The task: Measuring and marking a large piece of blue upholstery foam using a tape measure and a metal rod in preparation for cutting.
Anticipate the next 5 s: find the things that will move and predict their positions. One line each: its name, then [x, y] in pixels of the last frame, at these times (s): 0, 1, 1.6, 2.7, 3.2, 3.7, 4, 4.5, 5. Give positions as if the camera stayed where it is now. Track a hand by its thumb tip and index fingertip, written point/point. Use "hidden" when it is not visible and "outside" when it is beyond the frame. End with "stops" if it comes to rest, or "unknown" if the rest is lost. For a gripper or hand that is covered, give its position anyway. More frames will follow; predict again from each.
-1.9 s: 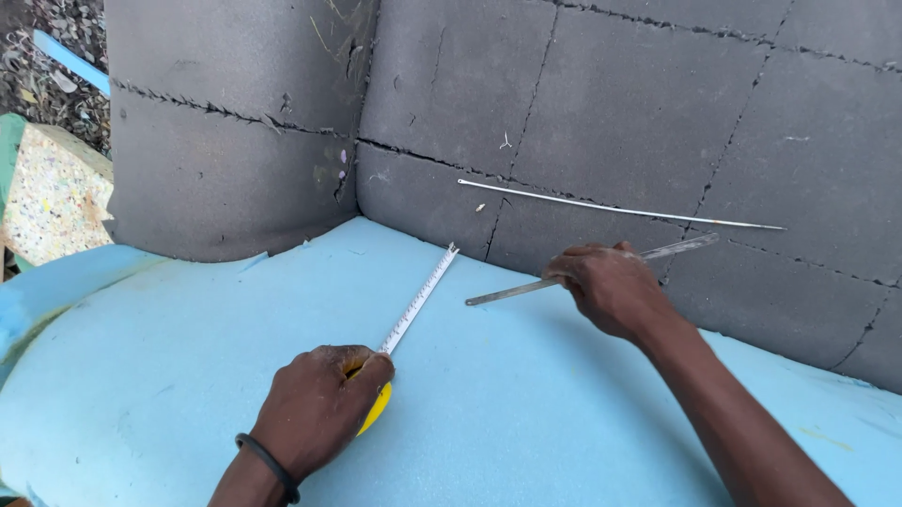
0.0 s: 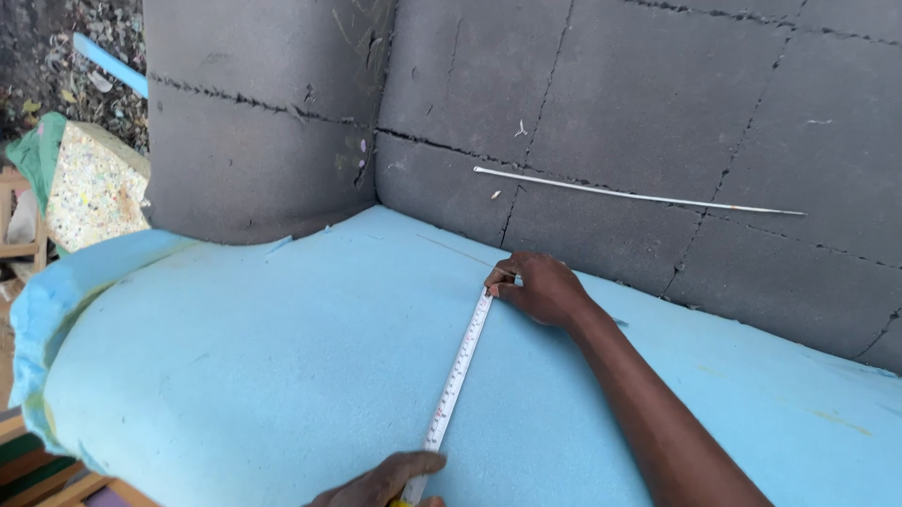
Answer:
yellow tape measure: [404, 501] [443, 494] [455, 483] [454, 492] [457, 488] [458, 472] [460, 468] [450, 473] [440, 481]
flat metal hacksaw blade: [521, 279] [514, 275] [509, 272] [520, 274] [525, 279] [512, 347] [513, 343] [514, 344] [535, 329]
left hand: [453, 496]/[459, 413] [473, 481]/[447, 410] [484, 483]/[453, 405] [476, 479]/[448, 404] [478, 477]/[449, 405] [465, 470]/[448, 410] [475, 465]/[451, 408] [461, 476]/[449, 418] [455, 484]/[444, 422]
right hand: [493, 289]/[487, 292] [495, 286]/[487, 293] [489, 286]/[485, 291] [492, 284]/[486, 287] [494, 284]/[493, 265] [466, 345]/[478, 321] [466, 340]/[473, 309] [462, 339]/[475, 310] [493, 313]/[500, 301]

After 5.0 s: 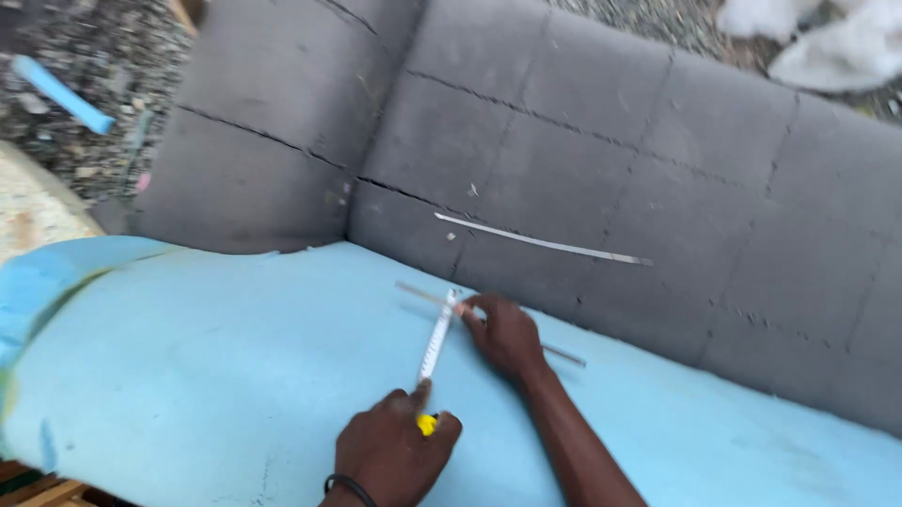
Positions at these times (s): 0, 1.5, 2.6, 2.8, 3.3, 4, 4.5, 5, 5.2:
yellow tape measure: [427, 424] hidden [434, 389] [432, 391] [435, 390] [438, 357] [453, 335] [458, 327] [460, 326]
flat metal hacksaw blade: [490, 324] [636, 442] [633, 442] [632, 443] [634, 445] [629, 441] [626, 436] [614, 430] [612, 431]
right hand: [462, 309]/[463, 306] [600, 405]/[604, 411] [591, 403]/[596, 411] [589, 404]/[595, 411] [590, 405]/[597, 414] [589, 405]/[595, 420] [589, 405]/[594, 415] [585, 411]/[591, 415] [584, 412]/[590, 416]

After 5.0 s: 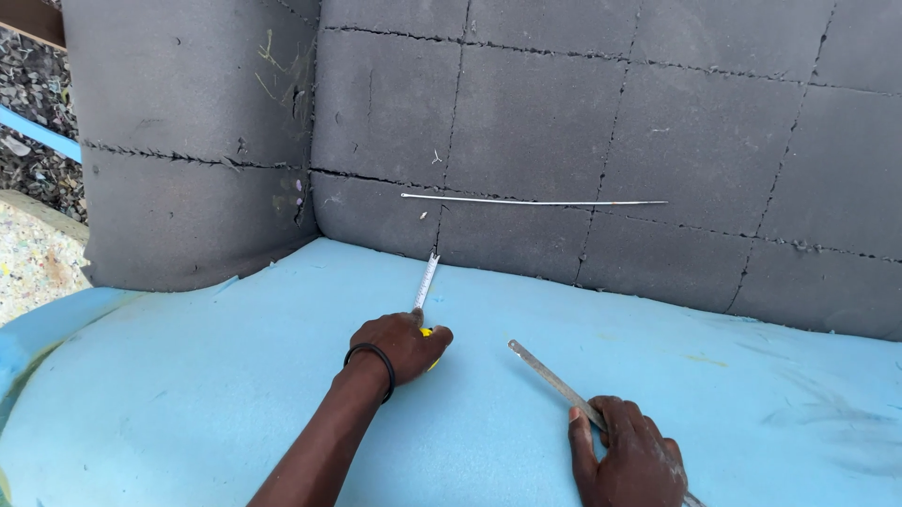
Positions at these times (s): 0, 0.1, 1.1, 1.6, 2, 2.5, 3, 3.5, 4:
yellow tape measure: [426, 338] [428, 335] [368, 469] outside outside outside outside outside outside
flat metal hacksaw blade: [613, 430] [612, 428] [456, 291] [458, 293] [456, 294] [452, 292] [512, 437] [528, 449] [549, 504]
left hand: [439, 330]/[420, 319] [442, 330]/[419, 317] [389, 454]/[378, 403] outside/[369, 435] outside/[366, 447] outside/[364, 460] outside/[359, 458] outside/[342, 482] outside
right hand: [578, 412]/[589, 410] [578, 412]/[589, 410] [421, 295]/[422, 298] [420, 297]/[422, 298] [421, 297]/[423, 299] [419, 295]/[426, 297] [448, 438]/[460, 443] [491, 464]/[498, 463] [471, 492]/[494, 488]

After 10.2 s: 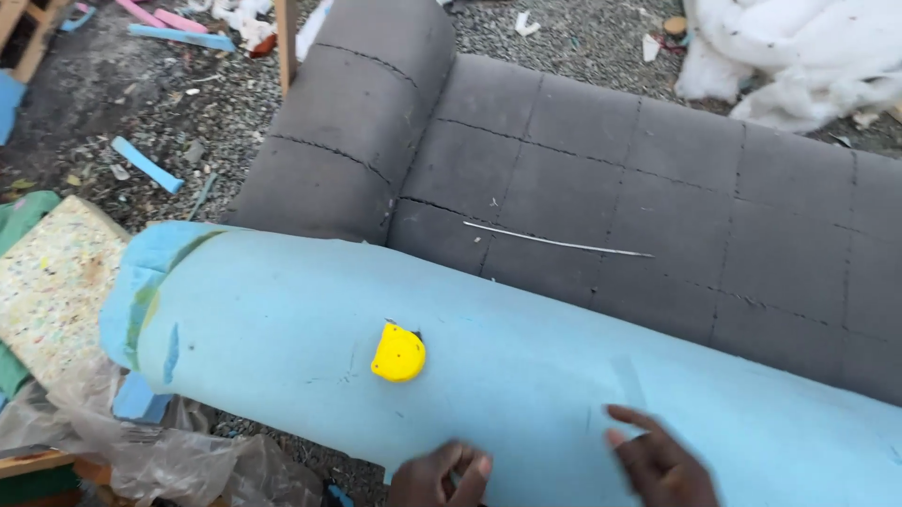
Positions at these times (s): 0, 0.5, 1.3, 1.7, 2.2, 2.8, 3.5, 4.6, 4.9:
flat metal hacksaw blade: hidden [703, 462] [701, 468] [659, 392] [844, 475] [806, 441] [809, 441] [831, 466] [823, 454]
left hand: [485, 454]/[481, 479] [576, 407]/[542, 342] [571, 405]/[540, 341] [574, 407]/[542, 343] [573, 406]/[543, 341] stops
right hand: [612, 432]/[604, 416] [659, 430]/[661, 474] [651, 421]/[667, 467] [639, 378]/[613, 381] [791, 411]/[803, 433] [785, 418]/[783, 429] stops

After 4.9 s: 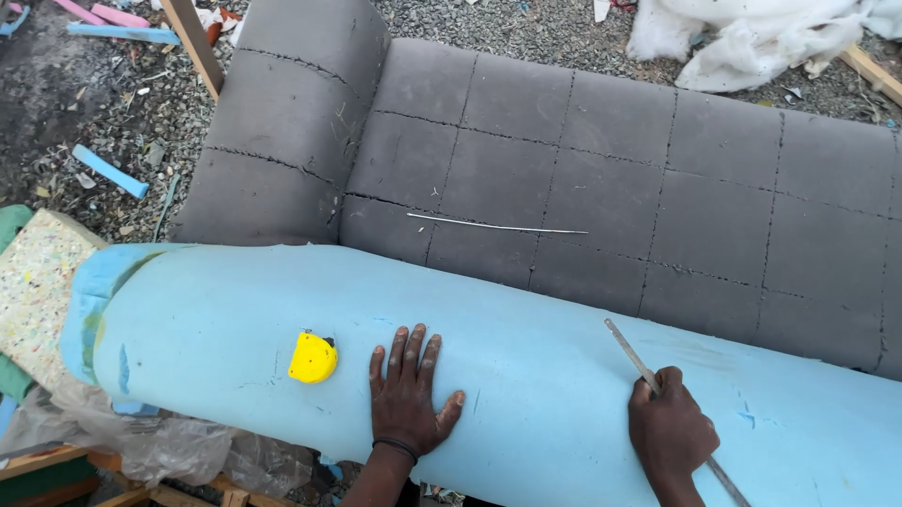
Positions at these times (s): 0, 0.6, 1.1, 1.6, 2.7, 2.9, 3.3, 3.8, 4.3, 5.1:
yellow tape measure: [313, 358] [313, 358] [313, 358] [313, 358] [416, 371] [456, 355] [464, 375] [477, 369] [374, 345] [373, 342]
flat metal hacksaw blade: [679, 415] [673, 401] [671, 402] [670, 401] [480, 355] [519, 335] [554, 229] [503, 232] [478, 251] [505, 288]
left hand: [460, 390]/[437, 336] [466, 388]/[442, 334] [466, 388]/[440, 337] [464, 390]/[438, 335] [422, 372]/[416, 351] [468, 333]/[453, 335] unknown
right hand: [654, 387]/[655, 392] [654, 380]/[658, 392] [651, 384]/[657, 395] [651, 385]/[659, 393] [429, 341]/[433, 357] [463, 337]/[478, 343] [531, 218]/[523, 223] [480, 214]/[479, 217] [451, 243]/[468, 245] [470, 273]/[480, 276]

